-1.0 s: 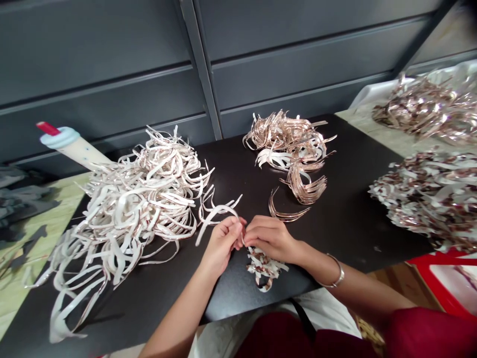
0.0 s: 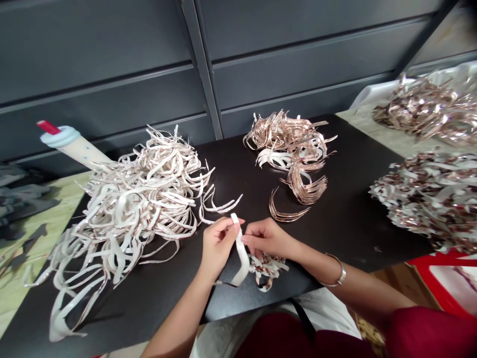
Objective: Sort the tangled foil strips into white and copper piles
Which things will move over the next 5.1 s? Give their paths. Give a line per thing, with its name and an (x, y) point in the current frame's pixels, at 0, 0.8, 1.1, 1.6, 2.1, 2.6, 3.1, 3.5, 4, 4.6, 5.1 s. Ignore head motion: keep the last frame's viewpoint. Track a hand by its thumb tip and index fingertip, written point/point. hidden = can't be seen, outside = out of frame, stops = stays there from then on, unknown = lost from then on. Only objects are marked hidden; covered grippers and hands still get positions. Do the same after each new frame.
white and copper foil strip: (244, 265) (220, 264) (217, 270) (222, 260) (238, 270) (238, 265) (238, 261) (231, 260) (225, 264) (203, 242) (228, 214)
left hand: (239, 225)/(243, 222) (248, 237)/(253, 237) (247, 227)/(249, 239) (244, 228)/(250, 237) (247, 233)/(253, 240) (246, 231)/(250, 241) (246, 229)/(249, 241) (246, 228)/(249, 242) (247, 229)/(251, 236) (249, 232)/(248, 241) (252, 238)/(242, 248)
right hand: (241, 238)/(249, 245) (249, 226)/(254, 231) (248, 227)/(248, 231) (251, 228)/(245, 230) (251, 227)/(251, 235) (250, 226)/(251, 234) (251, 226)/(251, 232) (256, 224)/(256, 231) (249, 224)/(251, 231) (252, 235)/(252, 237) (249, 236)/(251, 240)

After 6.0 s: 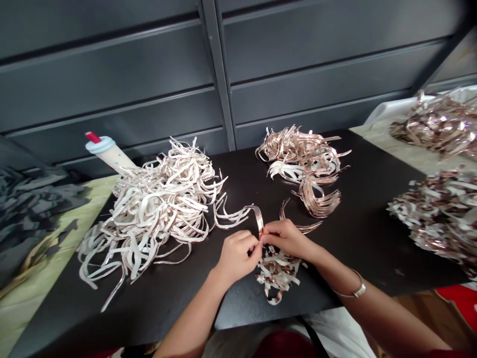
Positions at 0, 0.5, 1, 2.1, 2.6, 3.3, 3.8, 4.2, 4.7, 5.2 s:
white and copper foil strip: (256, 210) (285, 185) (285, 184) (267, 203) (251, 205) (243, 215) (252, 215) (244, 216) (240, 219) (248, 217)
thin white foil strip: (215, 206) (218, 208) (213, 251) (159, 304) hidden hidden hidden hidden hidden hidden
left hand: (259, 244)/(254, 257) (234, 226)/(234, 224) (208, 252)/(209, 247) (241, 256)/(240, 235) (268, 241)/(262, 225) (267, 248)/(258, 235) (265, 250)/(260, 238) (270, 241)/(263, 232) (268, 239)/(257, 236) (263, 234)/(259, 227)
right hand: (258, 238)/(265, 247) (285, 205)/(285, 215) (287, 205)/(288, 215) (268, 232)/(272, 245) (259, 233)/(260, 238) (267, 231)/(260, 237) (259, 250)/(261, 236) (260, 233)/(264, 237) (264, 237)/(256, 228) (271, 232)/(261, 222)

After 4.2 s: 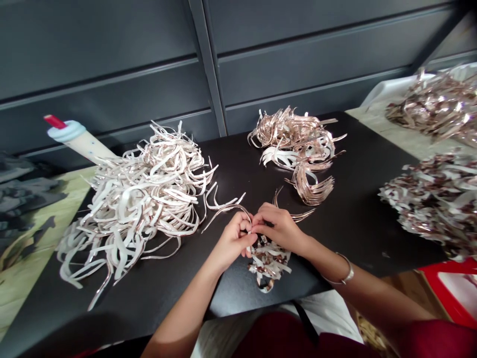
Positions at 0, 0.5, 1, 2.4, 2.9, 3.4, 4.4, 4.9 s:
white and copper foil strip: (234, 208) (230, 212) (238, 210) (251, 222) (243, 208) (244, 212) (216, 203) (219, 195)
left hand: (261, 234)/(254, 224) (259, 232)/(248, 228) (254, 227)/(250, 220) (250, 227)/(249, 236) (252, 230)/(251, 214) (255, 228)/(248, 213) (218, 212)/(225, 206) (225, 208)/(230, 196)
right hand: (251, 226)/(255, 230) (255, 229)/(247, 222) (262, 224)/(252, 214) (256, 218)/(258, 220) (255, 226)/(246, 217) (264, 219)/(260, 205) (269, 233)/(252, 233) (260, 320)/(237, 270)

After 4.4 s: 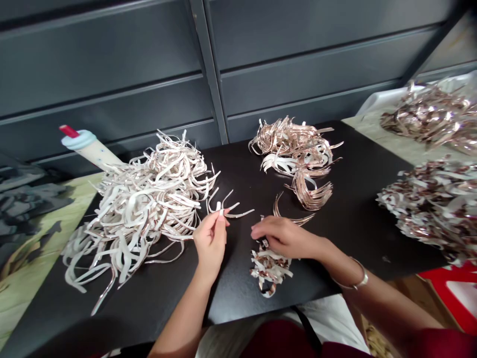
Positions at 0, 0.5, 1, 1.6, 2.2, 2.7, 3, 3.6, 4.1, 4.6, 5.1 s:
white and copper foil strip: hidden hidden (281, 219) (233, 206) (237, 204) (238, 206) (238, 205) (240, 203) (226, 203) (218, 232) (244, 206)
left hand: (221, 216)/(228, 210) (228, 212)/(233, 200) (243, 222)/(248, 214) (245, 221)/(247, 218) (240, 216)/(246, 215) (91, 202)/(91, 207) unknown
right hand: (270, 236)/(254, 237) (263, 323)/(240, 273) (293, 213)/(294, 220) (252, 224)/(248, 224) (259, 219)/(253, 221) (262, 223)/(254, 225) (262, 221)/(255, 224) (259, 222)/(254, 225) (259, 219)/(261, 221) (257, 220)/(255, 222) (268, 203)/(269, 207)

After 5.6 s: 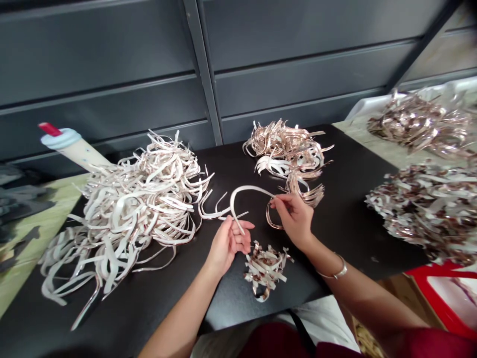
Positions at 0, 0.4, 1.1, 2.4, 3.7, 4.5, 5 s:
white and copper foil strip: (237, 191) (241, 222) (224, 257) (235, 257) (236, 258) (244, 206) (237, 213)
left hand: (234, 215)/(253, 228) (242, 220)/(248, 217) (248, 226)/(249, 234) (249, 227)/(252, 241) (250, 226)/(254, 239) (250, 224)/(249, 238) (255, 235)/(251, 243)
right hand: (276, 201)/(275, 200) (259, 214)/(259, 211) (253, 223)/(249, 227) (252, 226)/(245, 227) (257, 223)/(257, 226) (252, 230)/(255, 234) (259, 233)/(258, 236)

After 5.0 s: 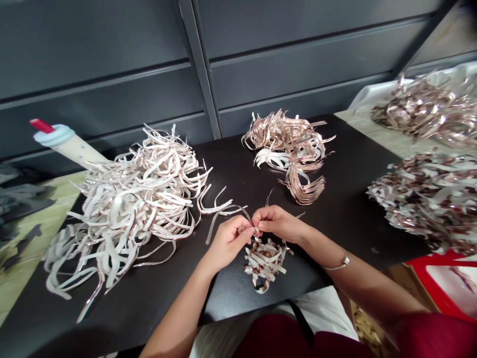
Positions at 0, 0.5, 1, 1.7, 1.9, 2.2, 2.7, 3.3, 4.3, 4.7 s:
white and copper foil strip: (235, 207) (241, 197) (242, 205) (232, 212) (232, 211) (225, 208) (228, 209) (239, 216) (236, 209) (243, 214)
left hand: (254, 228)/(250, 237) (249, 229)/(251, 236) (254, 229)/(252, 231) (255, 234)/(247, 222) (255, 237)/(248, 224) (252, 227)/(243, 218) (252, 231)/(243, 214) (252, 243)/(251, 222) (243, 228)/(245, 225) (245, 225)/(245, 234)
right hand: (257, 227)/(257, 229) (248, 230)/(254, 226) (256, 220)/(258, 226) (258, 222)/(242, 224) (258, 222)/(243, 225) (255, 222)/(237, 220) (252, 224)/(247, 213) (255, 218)/(253, 213) (266, 218)/(263, 213) (296, 193)/(265, 204)

